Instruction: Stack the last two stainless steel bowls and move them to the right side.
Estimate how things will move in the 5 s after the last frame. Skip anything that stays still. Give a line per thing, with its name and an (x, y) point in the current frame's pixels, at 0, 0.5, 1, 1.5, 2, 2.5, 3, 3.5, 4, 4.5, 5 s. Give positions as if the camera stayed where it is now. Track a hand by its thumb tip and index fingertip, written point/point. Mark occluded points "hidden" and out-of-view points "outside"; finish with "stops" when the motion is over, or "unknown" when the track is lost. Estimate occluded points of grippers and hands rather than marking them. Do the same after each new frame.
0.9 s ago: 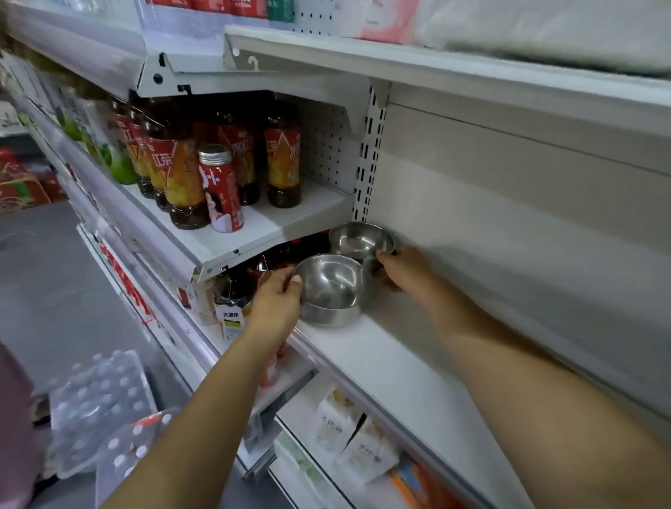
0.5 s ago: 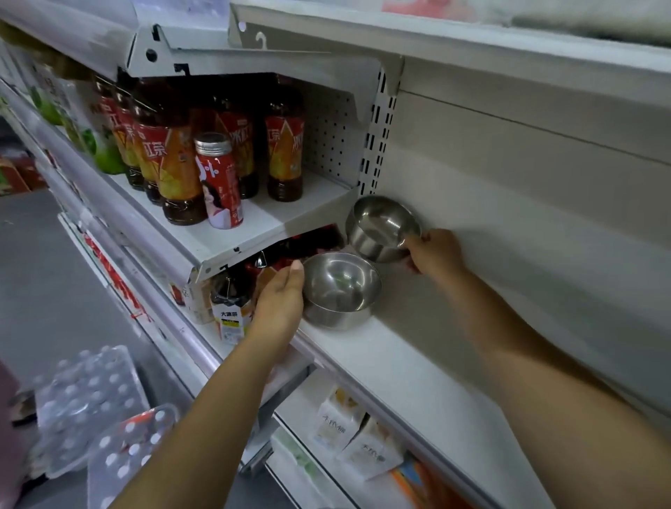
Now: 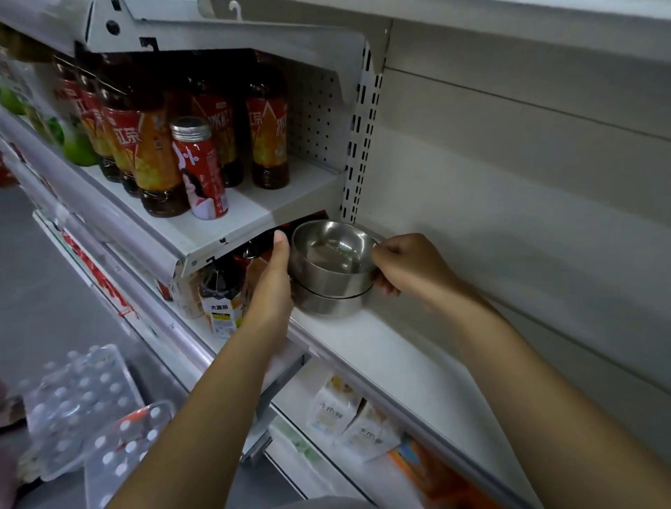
stainless steel bowl: (333, 257) (333, 256) (363, 262) (573, 355) outside hidden hidden hidden hidden hidden hidden
stainless steel bowl: (330, 297) (333, 298) (360, 309) (555, 412) outside hidden hidden hidden hidden hidden hidden
left hand: (285, 225)/(302, 247) (288, 229)/(302, 244) (324, 246)/(333, 252) (548, 321)/(518, 329) outside unknown
right hand: (381, 256)/(378, 279) (374, 232)/(356, 244) (412, 242)/(393, 245) (653, 334)/(584, 350) unknown

